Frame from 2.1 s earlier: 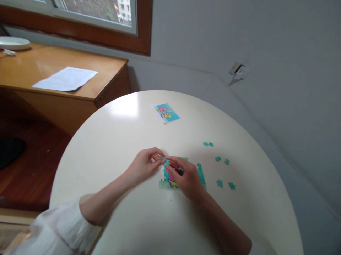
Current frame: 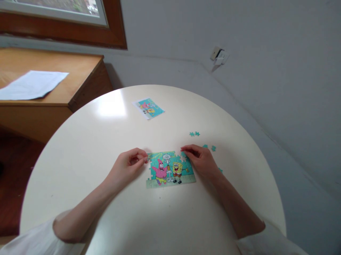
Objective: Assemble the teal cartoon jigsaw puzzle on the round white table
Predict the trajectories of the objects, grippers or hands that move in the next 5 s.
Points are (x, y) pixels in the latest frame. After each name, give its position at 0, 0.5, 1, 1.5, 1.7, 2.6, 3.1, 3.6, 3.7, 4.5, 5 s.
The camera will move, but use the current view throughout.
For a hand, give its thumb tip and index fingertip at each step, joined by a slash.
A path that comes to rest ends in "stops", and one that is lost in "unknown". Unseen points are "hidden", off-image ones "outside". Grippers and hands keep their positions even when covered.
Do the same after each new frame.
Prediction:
teal jigsaw piece: (183, 154) (179, 153) (177, 153) stops
left hand: (149, 157)/(148, 161) (148, 158)/(147, 162) (148, 158)/(148, 162) (148, 158)/(148, 162) (147, 158)/(148, 162) (148, 157)/(147, 161) (142, 155)/(142, 160) (140, 156)/(141, 160) (140, 157)/(142, 160) (144, 158)/(145, 160) (144, 158)/(146, 160)
right hand: (184, 152)/(180, 151) (180, 151)/(179, 144) (179, 150)/(178, 145) (179, 151)/(177, 146) (179, 152)/(177, 148) (218, 143)/(215, 142) (212, 144)/(208, 144) (204, 147)/(205, 145) (204, 147)/(206, 145) (218, 144)/(213, 143) (213, 148)/(214, 145)

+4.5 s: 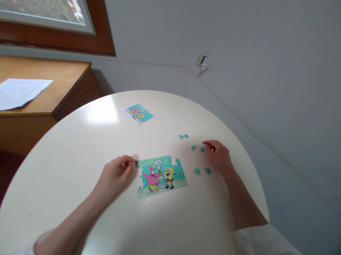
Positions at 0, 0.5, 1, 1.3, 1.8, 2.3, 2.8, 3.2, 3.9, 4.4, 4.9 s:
teal jigsaw piece: (202, 149) (203, 148) (204, 149) (195, 146) (185, 152) (168, 156) (147, 167) (143, 173) (137, 166) (138, 171) (138, 178)
left hand: (134, 164)/(136, 166) (134, 164)/(136, 166) (133, 165)/(136, 167) (133, 165)/(136, 167) (133, 165)/(136, 167) (132, 165)/(137, 167) (142, 171)/(145, 167) (145, 175)/(149, 169) (137, 167)/(141, 165) (136, 173)/(143, 171) (139, 179)/(144, 180)
right hand: (206, 145)/(202, 144) (202, 149)/(203, 146) (203, 151)/(205, 149) (193, 148)/(194, 146) (187, 150)/(185, 149) (171, 157)/(171, 156) (152, 167)/(153, 165) (149, 170)/(150, 168) (149, 170)/(149, 168) (153, 167)/(152, 167) (154, 167)/(153, 166)

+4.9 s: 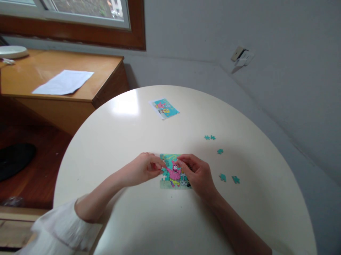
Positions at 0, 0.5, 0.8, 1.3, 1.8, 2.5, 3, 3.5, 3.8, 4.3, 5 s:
teal jigsaw piece: (164, 169) (165, 166) (163, 158) (160, 153) (161, 154) (158, 150) (153, 151) hidden hidden hidden hidden
teal jigsaw piece: (207, 137) (207, 137) (207, 137) (207, 137) (207, 137) (207, 137) (207, 137) (207, 137) (207, 137) (207, 139) (198, 161)
left hand: (162, 171)/(166, 172) (163, 168)/(164, 170) (163, 160)/(160, 160) (160, 155)/(158, 155) (160, 155)/(159, 155) (156, 150)/(157, 149) (153, 149)/(155, 149) (150, 150)/(155, 152) stops
right hand: (178, 162)/(177, 162) (195, 153)/(193, 152) (219, 149)/(217, 145) (223, 153)/(218, 150) (222, 152)/(222, 152) (223, 152)/(222, 152) (226, 152)/(222, 151) (216, 143)/(210, 139) (208, 138)/(205, 135) (207, 140)/(205, 138) (199, 161)/(198, 163)

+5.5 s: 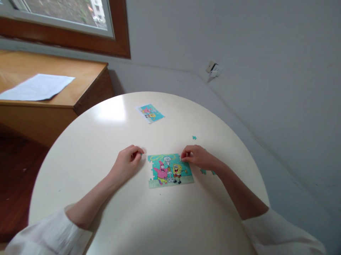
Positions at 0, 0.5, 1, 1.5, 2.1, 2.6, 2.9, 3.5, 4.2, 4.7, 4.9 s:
teal jigsaw piece: (204, 171) (204, 171) (204, 171) (204, 171) (204, 171) (204, 170) (203, 168) (184, 152) stops
right hand: (184, 160)/(183, 161) (184, 160)/(185, 156) (184, 155)/(192, 154) (183, 160)/(193, 157) (203, 170)/(204, 166) (206, 174)/(205, 171) (204, 169)/(205, 170) (185, 152)/(184, 153) stops

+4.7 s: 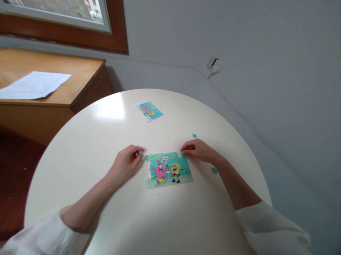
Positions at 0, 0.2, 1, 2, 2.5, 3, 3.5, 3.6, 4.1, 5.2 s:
teal jigsaw piece: (143, 153) (142, 153) (142, 153) (142, 153) (142, 153) (142, 153) (142, 153) (142, 153) (143, 153) (152, 161)
left hand: (141, 155)/(145, 153) (141, 155)/(146, 152) (142, 155)/(146, 153) (141, 156)/(145, 153) (141, 155)/(145, 153) (141, 155)/(145, 153) (142, 155)/(145, 153) (142, 155)/(145, 153) (142, 155)/(145, 153) (150, 164)/(149, 167)
right hand: (183, 153)/(182, 154) (183, 152)/(183, 154) (184, 156)/(184, 154) (183, 152)/(187, 152) (183, 152)/(188, 151) (181, 155)/(187, 152) (205, 139)/(207, 142) (207, 142)/(208, 144) (203, 150)/(203, 147) (159, 166)/(151, 161)

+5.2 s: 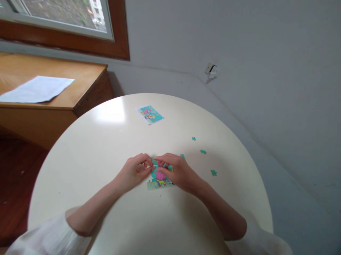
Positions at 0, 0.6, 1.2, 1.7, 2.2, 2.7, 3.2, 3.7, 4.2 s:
partly assembled cartoon jigsaw puzzle: (167, 173) (167, 173) (167, 173) (167, 173) (167, 173) (167, 173) (167, 173) (169, 172) (179, 173)
teal jigsaw piece: (154, 163) (179, 154) (179, 157) (178, 156) (179, 157) (179, 157) hidden hidden hidden
teal jigsaw piece: (182, 156) (182, 156) (182, 156) (182, 156) (182, 156) (182, 156) (183, 156) (183, 157) (192, 158)
left hand: (151, 166)/(150, 169) (150, 164)/(151, 166) (150, 164)/(150, 165) (150, 164)/(150, 165) (149, 163)/(150, 165) (148, 163)/(148, 165) (145, 157)/(145, 160) (139, 154)/(139, 155) (140, 154)/(139, 155)
right hand: (160, 168)/(152, 163) (179, 154)/(179, 155) (180, 157)/(179, 157) (181, 156)/(179, 156) (182, 156)/(183, 153) (177, 139)/(181, 119) (163, 148)/(165, 137) (153, 170)/(155, 151) (164, 171)/(164, 154)

